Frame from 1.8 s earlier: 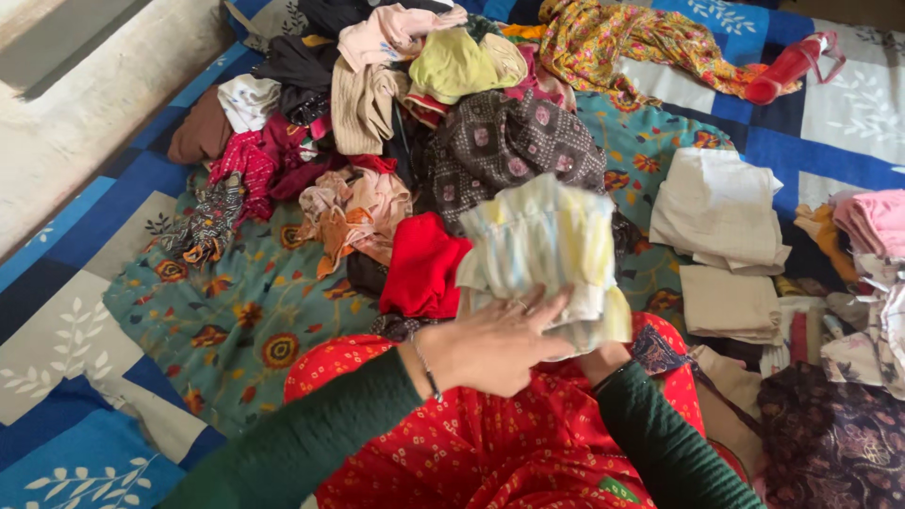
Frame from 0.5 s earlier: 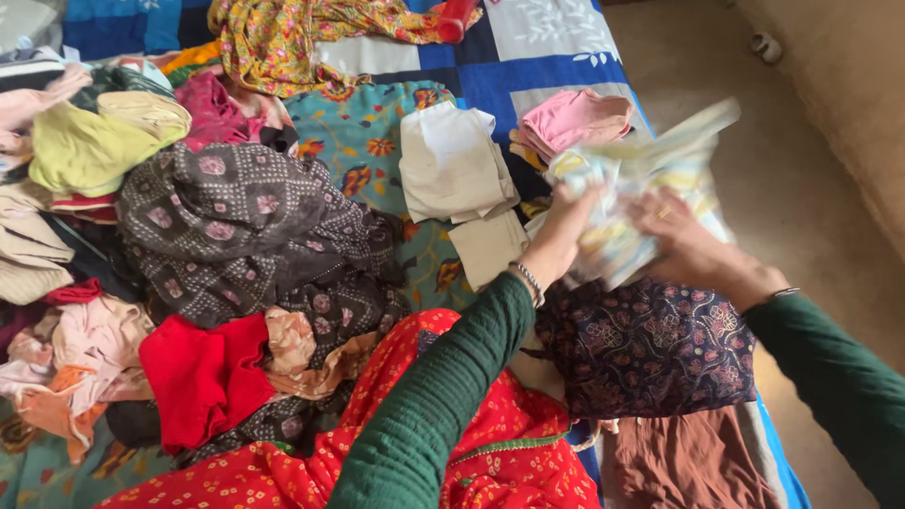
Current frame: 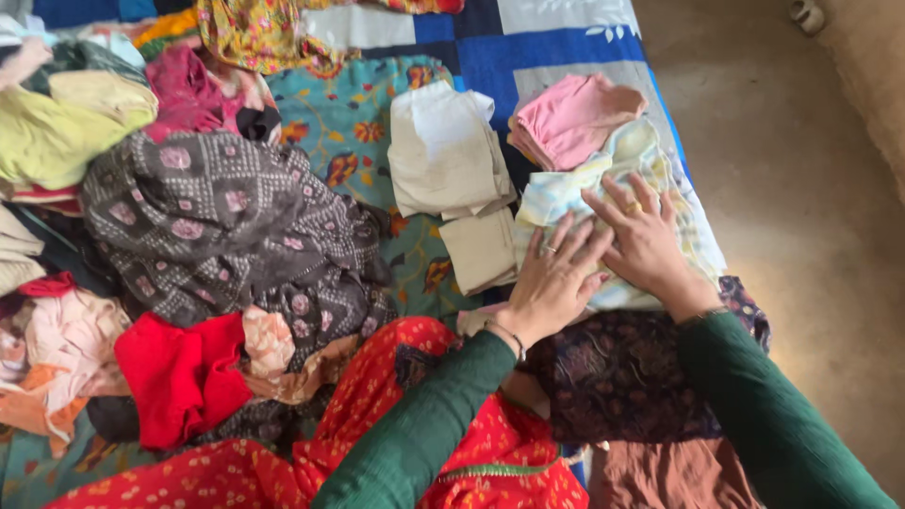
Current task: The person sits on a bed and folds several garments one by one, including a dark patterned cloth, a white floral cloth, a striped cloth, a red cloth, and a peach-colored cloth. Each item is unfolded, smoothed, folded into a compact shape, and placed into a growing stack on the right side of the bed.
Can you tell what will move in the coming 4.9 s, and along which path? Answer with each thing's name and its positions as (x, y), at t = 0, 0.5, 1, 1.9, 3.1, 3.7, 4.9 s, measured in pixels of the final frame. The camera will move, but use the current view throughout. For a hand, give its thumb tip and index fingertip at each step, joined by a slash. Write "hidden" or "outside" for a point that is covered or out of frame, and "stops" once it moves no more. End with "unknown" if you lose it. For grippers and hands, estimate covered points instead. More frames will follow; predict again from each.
pastel striped cloth: (622, 219) (577, 221) stops
red ribbed cloth: (181, 373) (181, 373) (181, 373) (205, 334) (244, 366) (223, 374) (164, 255)
left hand: (600, 273)/(609, 220) (578, 273)/(564, 217) (270, 333)/(245, 307) (187, 379)/(166, 334) (115, 413)/(190, 365) (124, 420)/(176, 350) (141, 395)/(183, 366)
right hand: (593, 233)/(587, 186) (611, 214)/(619, 175) (284, 346)/(264, 321) (209, 335)/(195, 329) (221, 354)/(216, 348) (205, 375)/(190, 355) (62, 210)/(11, 207)

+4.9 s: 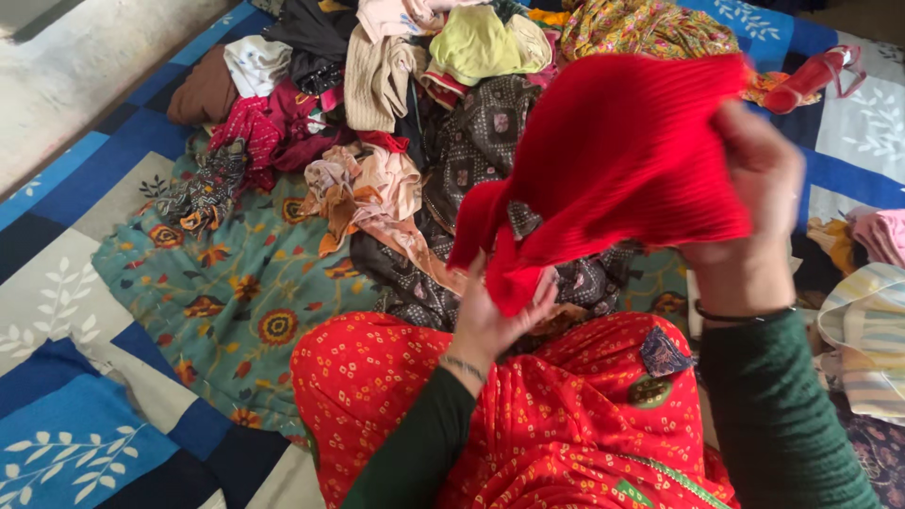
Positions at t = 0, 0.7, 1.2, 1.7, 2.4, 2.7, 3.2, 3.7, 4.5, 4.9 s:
red ribbed cloth: (615, 163) (535, 270) (526, 270) (566, 257) (590, 274) (613, 266) (514, 256) (566, 290) outside outside
left hand: (485, 246)/(533, 244) (444, 276)/(427, 274) (444, 265)/(452, 272) (560, 295)/(555, 264) (540, 305)/(550, 280) (534, 283)/(547, 266) (475, 239)/(512, 231) (553, 267)/(583, 270) (831, 300)/(832, 293) outside
right hand: (734, 98)/(703, 81) (636, 269)/(653, 239) (497, 255)/(487, 252) (555, 270)/(547, 262) (544, 289)/(586, 260) (615, 254)/(615, 248) (540, 238)/(521, 231) (607, 274)/(581, 268) outside outside

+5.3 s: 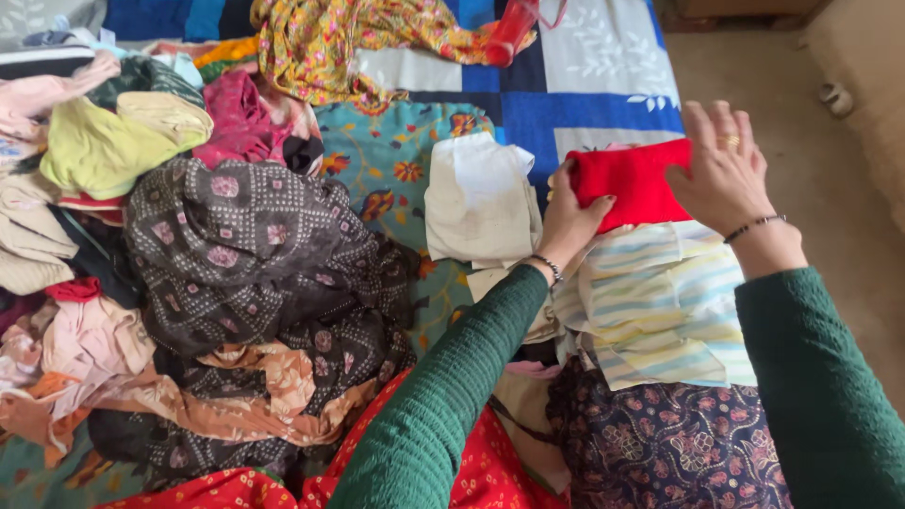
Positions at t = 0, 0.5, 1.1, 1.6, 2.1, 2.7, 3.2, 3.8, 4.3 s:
red ribbed cloth: (636, 184) (616, 205) (572, 201) stops
small orange cloth: (42, 410) (42, 410) (42, 410) (28, 407) (107, 390) (101, 433) (110, 480) (120, 457) (162, 480)
left hand: (607, 201)/(570, 165) (582, 234)/(545, 204) (277, 348)/(274, 322) (70, 400)/(20, 428) (47, 396)/(107, 359) (109, 427)/(135, 392) (36, 462)/(121, 423) (121, 440)/(118, 427) (122, 455)/(130, 464)
right hand: (663, 184)/(685, 129) (592, 220)/(611, 179) (331, 337)/(326, 295) (163, 439)/(158, 405) (161, 385)/(154, 358) (184, 466)/(193, 466) (194, 414)/(200, 396) (250, 389)/(223, 379) (287, 342)/(279, 346)

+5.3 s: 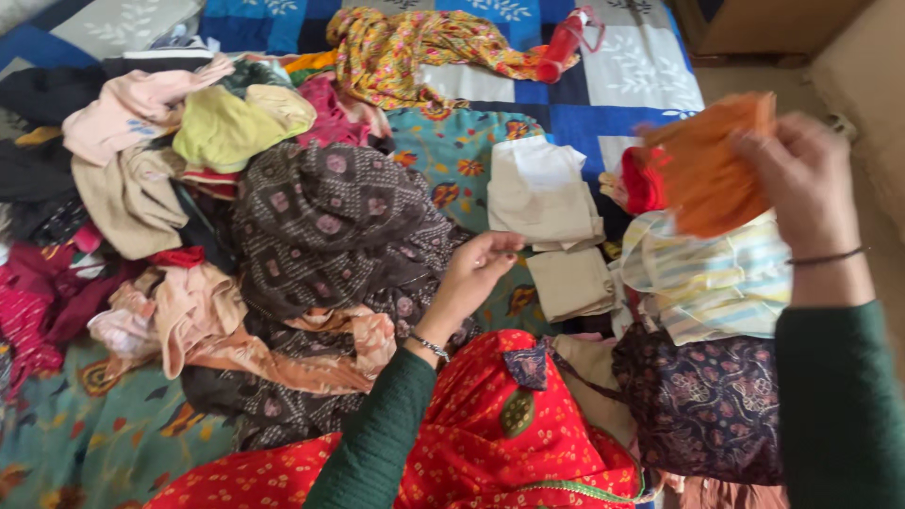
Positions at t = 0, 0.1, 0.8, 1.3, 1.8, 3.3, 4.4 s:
small orange cloth: (710, 163) (770, 127) (682, 168) stops
small pale pink cloth: (195, 308) (195, 308) (195, 308) (184, 276) (236, 315) (321, 261) (444, 304)
left hand: (509, 260)/(519, 242) (540, 257)/(550, 241) (392, 263)/(395, 244) (185, 281)/(140, 269) (176, 251)/(175, 221) (283, 237)/(307, 124) (463, 381)/(475, 327)
right hand: (740, 152)/(740, 152) (778, 127)/(794, 121) (398, 273)/(384, 250) (262, 333)/(246, 313) (217, 316)/(202, 236) (436, 271)/(396, 275) (497, 279)/(466, 277)

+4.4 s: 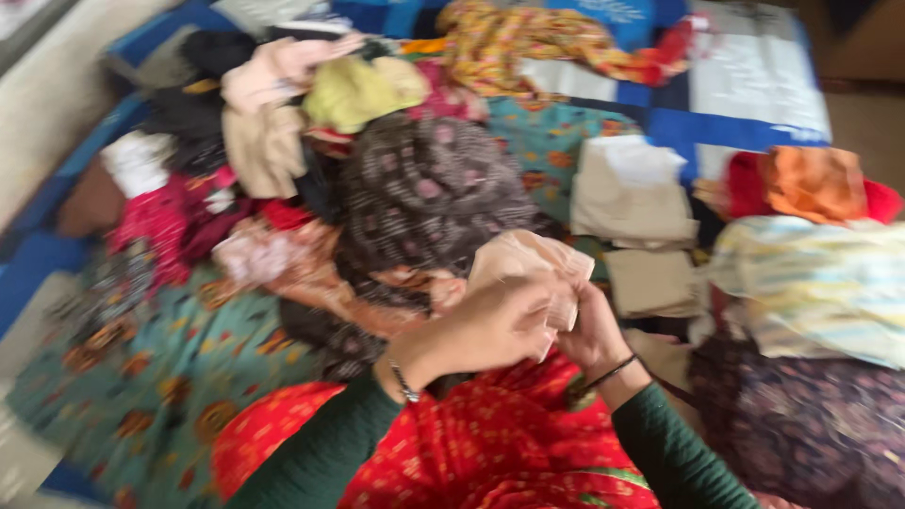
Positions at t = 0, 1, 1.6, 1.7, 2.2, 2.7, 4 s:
small pale pink cloth: (530, 279) (804, 169) outside outside (832, 248) (852, 266) hidden
peach floral garment: (318, 280) (318, 280) (318, 280) (318, 280) (318, 280) (318, 280) (255, 274)
left hand: (550, 342)/(565, 296) (670, 253)/(674, 227) (697, 252)/(710, 232) (719, 260)/(729, 239) (763, 323)/(769, 283) (763, 318)/(769, 277) (296, 255)/(286, 240)
right hand: (585, 262)/(554, 257) (747, 222)/(769, 186) outside outside (801, 282)/(825, 250) (777, 277)/(823, 241) (372, 291)/(363, 263)

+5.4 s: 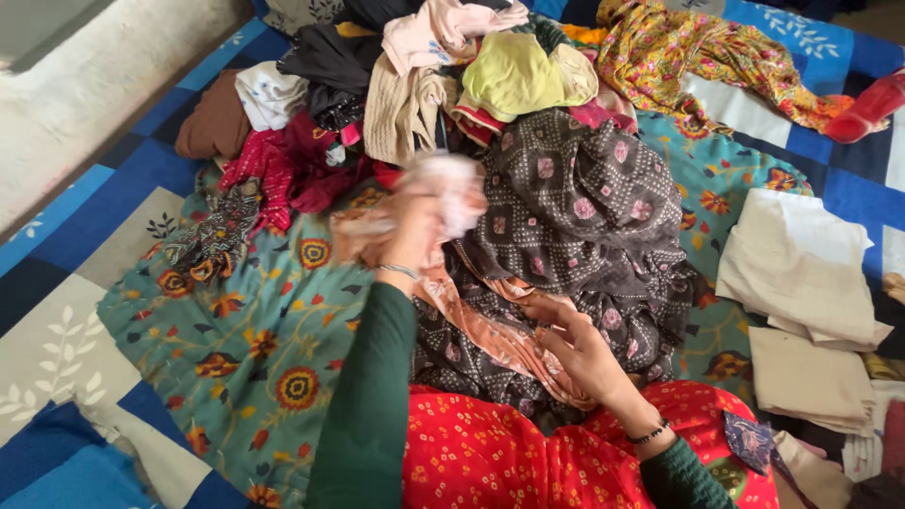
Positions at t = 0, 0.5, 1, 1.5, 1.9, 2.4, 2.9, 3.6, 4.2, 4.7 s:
peach floral garment: (424, 226) (566, 334) (478, 340) outside (737, 376) (675, 344) (744, 345) (679, 368) (665, 422) (601, 332)
left hand: (441, 214)/(443, 210) (581, 275)/(637, 111) outside (656, 412)/(649, 298) (531, 206)/(572, 217) (523, 234)/(510, 161) (472, 223)/(525, 219) (534, 136)/(626, 145) (590, 320)/(582, 250) (432, 181)/(430, 172)
right hand: (540, 336)/(536, 303) (557, 314)/(558, 269) (757, 197)/(766, 161) outside/(887, 30) (864, 62)/outside (746, 232)/(731, 204) outside (579, 373)/(602, 301) (619, 244)/(601, 222) (742, 244)/(732, 223)

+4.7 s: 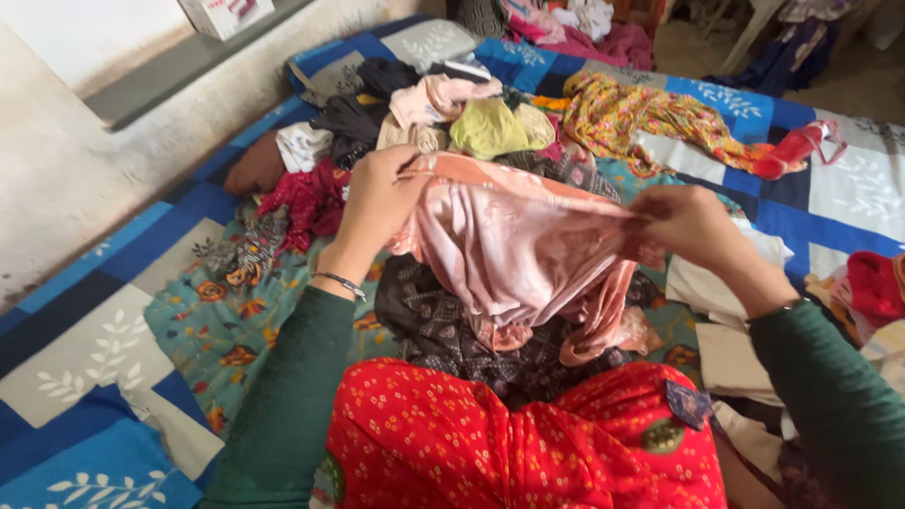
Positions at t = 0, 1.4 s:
left hand: (424, 170)/(423, 166) (437, 138)/(435, 128)
right hand: (637, 223)/(632, 210) (664, 94)/(692, 88)

